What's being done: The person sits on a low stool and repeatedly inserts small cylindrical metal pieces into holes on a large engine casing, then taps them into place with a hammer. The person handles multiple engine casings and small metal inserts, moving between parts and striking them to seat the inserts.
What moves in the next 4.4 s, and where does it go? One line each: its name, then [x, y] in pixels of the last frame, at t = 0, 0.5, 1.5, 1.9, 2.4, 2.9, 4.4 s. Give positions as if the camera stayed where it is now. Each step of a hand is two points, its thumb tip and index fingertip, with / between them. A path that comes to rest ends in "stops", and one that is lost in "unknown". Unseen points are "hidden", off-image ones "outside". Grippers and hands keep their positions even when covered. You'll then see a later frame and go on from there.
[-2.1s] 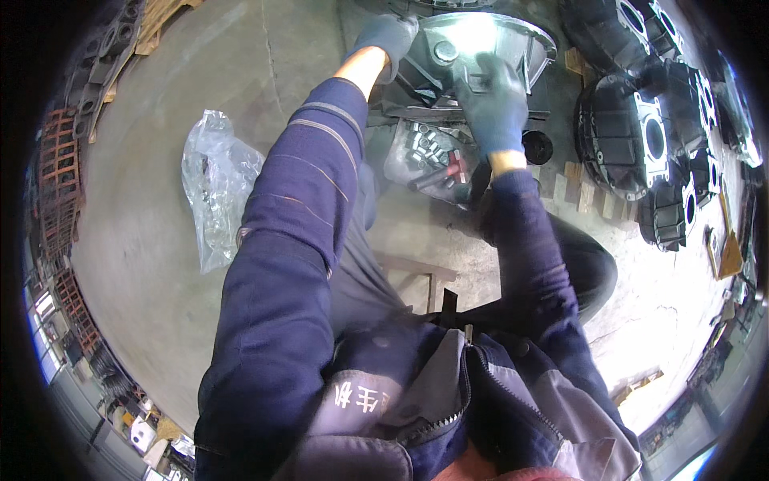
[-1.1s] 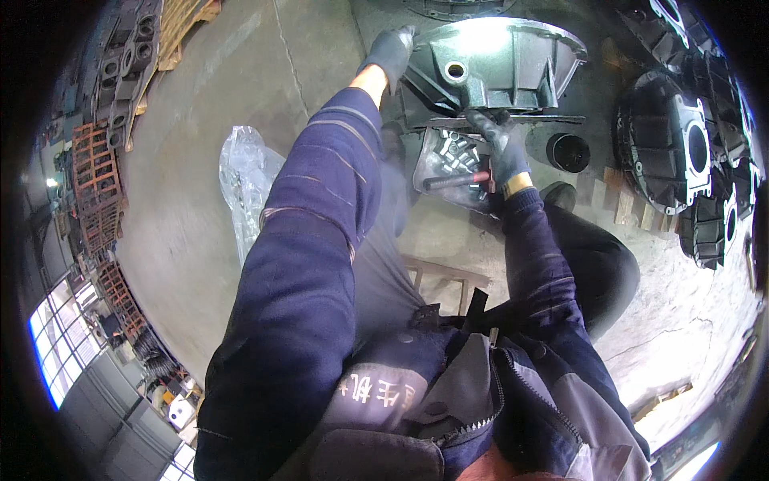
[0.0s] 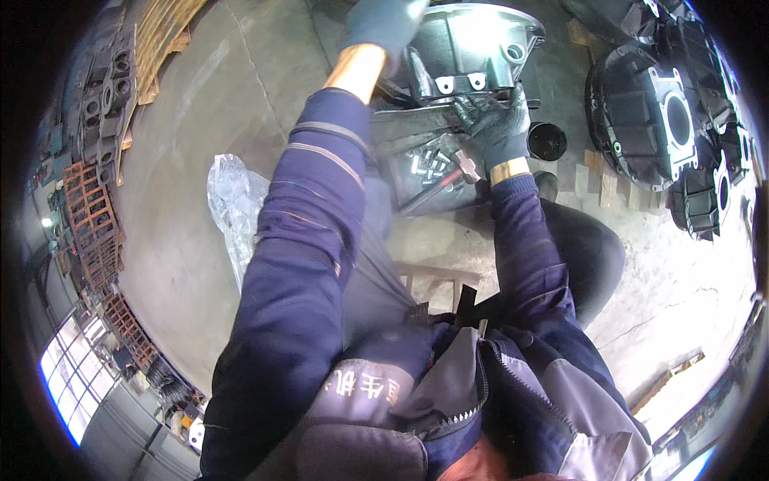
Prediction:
large gray engine casing: [463, 54] [454, 61] [413, 97] [432, 69] [405, 79] stops
left hand: outside/[415, 7] [401, 5]/[383, 21] [360, 6]/[352, 17] [361, 18]/[347, 29] [487, 95]/[502, 74] [500, 89]/[523, 91] [501, 94]/[507, 70]
right hand: [519, 86]/[481, 79] [512, 86]/[476, 78] [453, 189]/[463, 179] [462, 174]/[467, 179] [518, 124]/[528, 100] [524, 122]/[541, 84] [529, 113]/[525, 83]

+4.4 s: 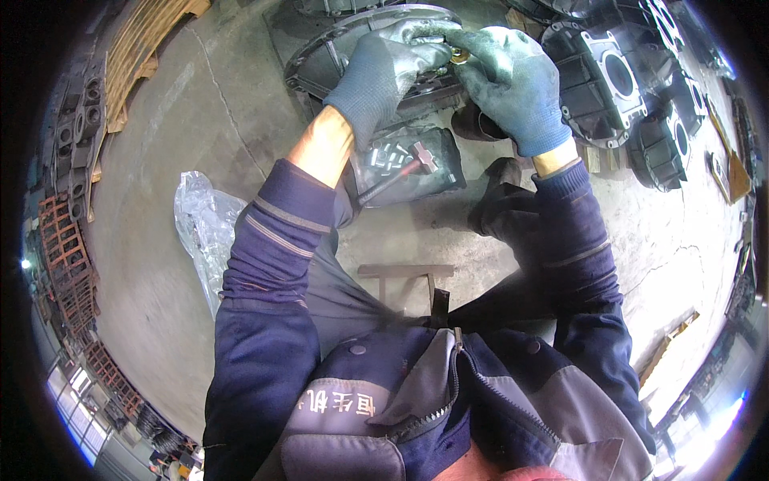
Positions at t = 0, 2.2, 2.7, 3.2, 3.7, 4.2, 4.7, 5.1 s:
large gray engine casing: [354, 58] hidden [383, 51] [381, 61] [380, 62] [381, 63] [383, 61] [375, 73]
small cylindrical metal bushing: [458, 55] [504, 116] [487, 32] [441, 34] [435, 37] stops
right hand: [466, 61]/[457, 35] [500, 114]/[508, 111] [479, 43]/[485, 26] [438, 40]/[447, 24] [431, 31]/[443, 34] [433, 32]/[447, 35] [453, 58]/[464, 42] [399, 181]/[400, 195]

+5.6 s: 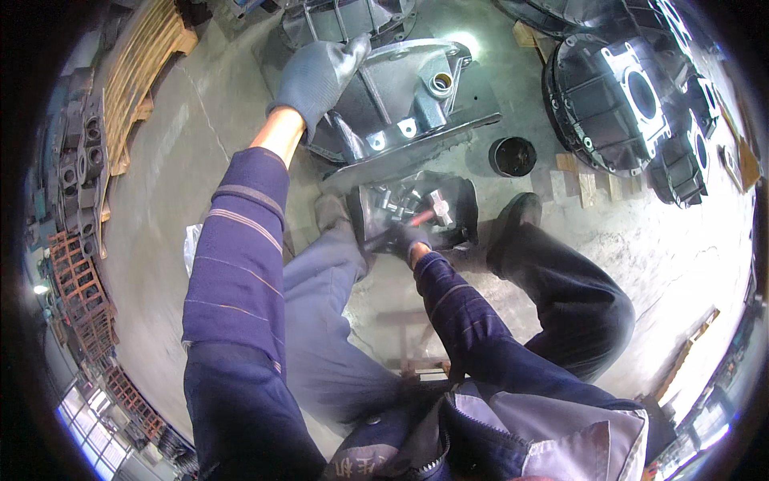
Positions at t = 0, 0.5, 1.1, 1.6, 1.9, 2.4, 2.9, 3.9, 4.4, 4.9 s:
large gray engine casing: [387, 99] [386, 98] [387, 98] [387, 97] [386, 97] [384, 112] [386, 99] [371, 135] [391, 99] [390, 100]
red-handled hammer: [416, 221] [446, 233] [541, 88] [537, 71] [504, 74] [501, 138] [501, 90] [407, 247] stops
right hand: [391, 221]/[388, 222] [445, 225]/[440, 237] [518, 150]/[539, 138] [516, 125]/[539, 119] [516, 124]/[538, 113] [498, 175]/[514, 164] [507, 128]/[531, 122] [427, 207]/[434, 198] [405, 211]/[416, 195] [410, 204]/[424, 191]

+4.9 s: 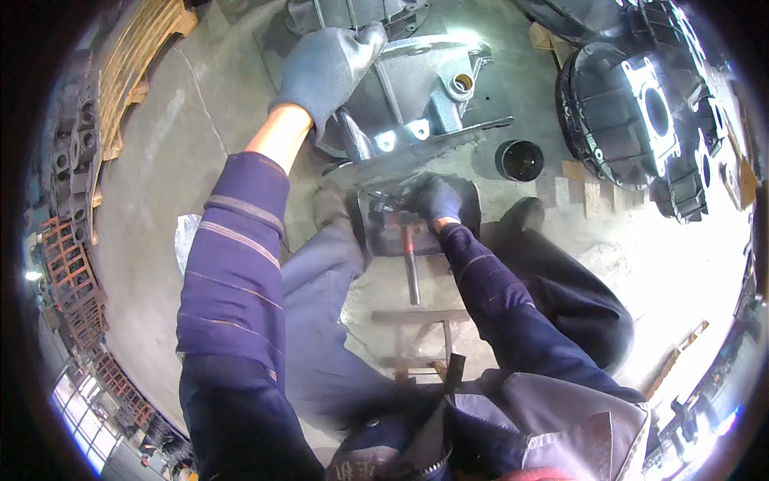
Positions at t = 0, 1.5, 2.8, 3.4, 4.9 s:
red-handled hammer: [408, 247] [409, 241] [532, 134] [537, 111] [525, 137]
left hand: [381, 31]/[357, 53] [384, 25]/[352, 47] [383, 27]/[365, 39] stops
right hand: [410, 202]/[426, 189] [406, 261]/[399, 267] [565, 147]/[576, 136] [564, 149]/[575, 139] [569, 134]/[578, 122]

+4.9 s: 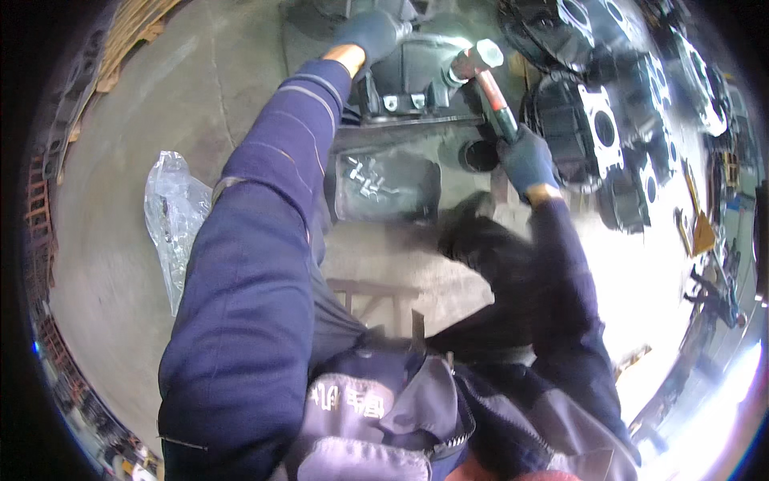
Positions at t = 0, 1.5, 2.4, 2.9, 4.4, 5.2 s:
large gray engine casing: [406, 77] [409, 78] [414, 79] [413, 79] [408, 97] [588, 236]
red-handled hammer: [493, 96] [668, 68] [420, 204] [384, 202] [384, 202] hidden
round-headed steel driver punch: [454, 75] [454, 75] [454, 75] [471, 69] hidden hidden
left hand: [406, 23]/[387, 28] [411, 27]/[391, 32] [410, 27]/[389, 32] [410, 28]/[390, 33] [422, 74]/[400, 67] [662, 286]/[662, 260]
right hand: [524, 119]/[532, 113] [585, 75]/[584, 72] [426, 184]/[439, 188] [470, 73]/[485, 64] [434, 131]/[425, 130] [568, 290]/[562, 279]

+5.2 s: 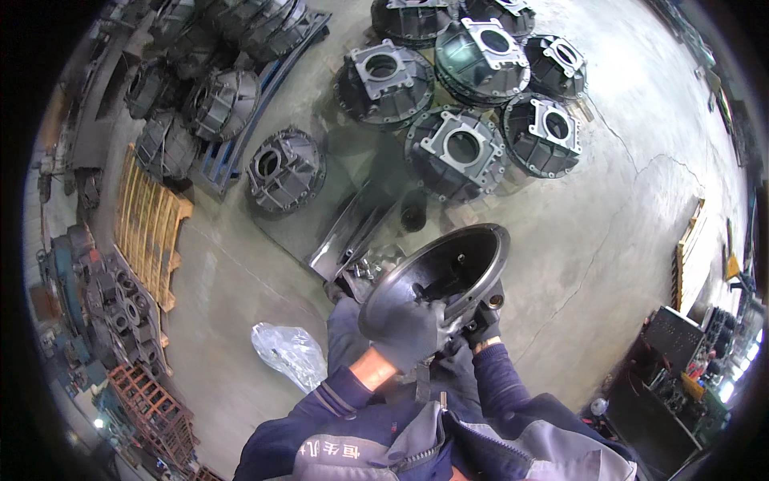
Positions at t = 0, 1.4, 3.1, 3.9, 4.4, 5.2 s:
large gray engine casing: [435, 289] [449, 142] [378, 75] [380, 80] [378, 76] [373, 69]
left hand: [444, 322]/[434, 312] [414, 146]/[402, 151] [257, 304]/[260, 310] [270, 286]/[274, 295] [252, 280]/[256, 288] [257, 287]/[261, 295]
right hand: [474, 297]/[473, 289] [482, 148]/[475, 147] [378, 95]/[387, 85] [387, 98]/[401, 87] [379, 95]/[392, 88] [372, 87]/[378, 81]

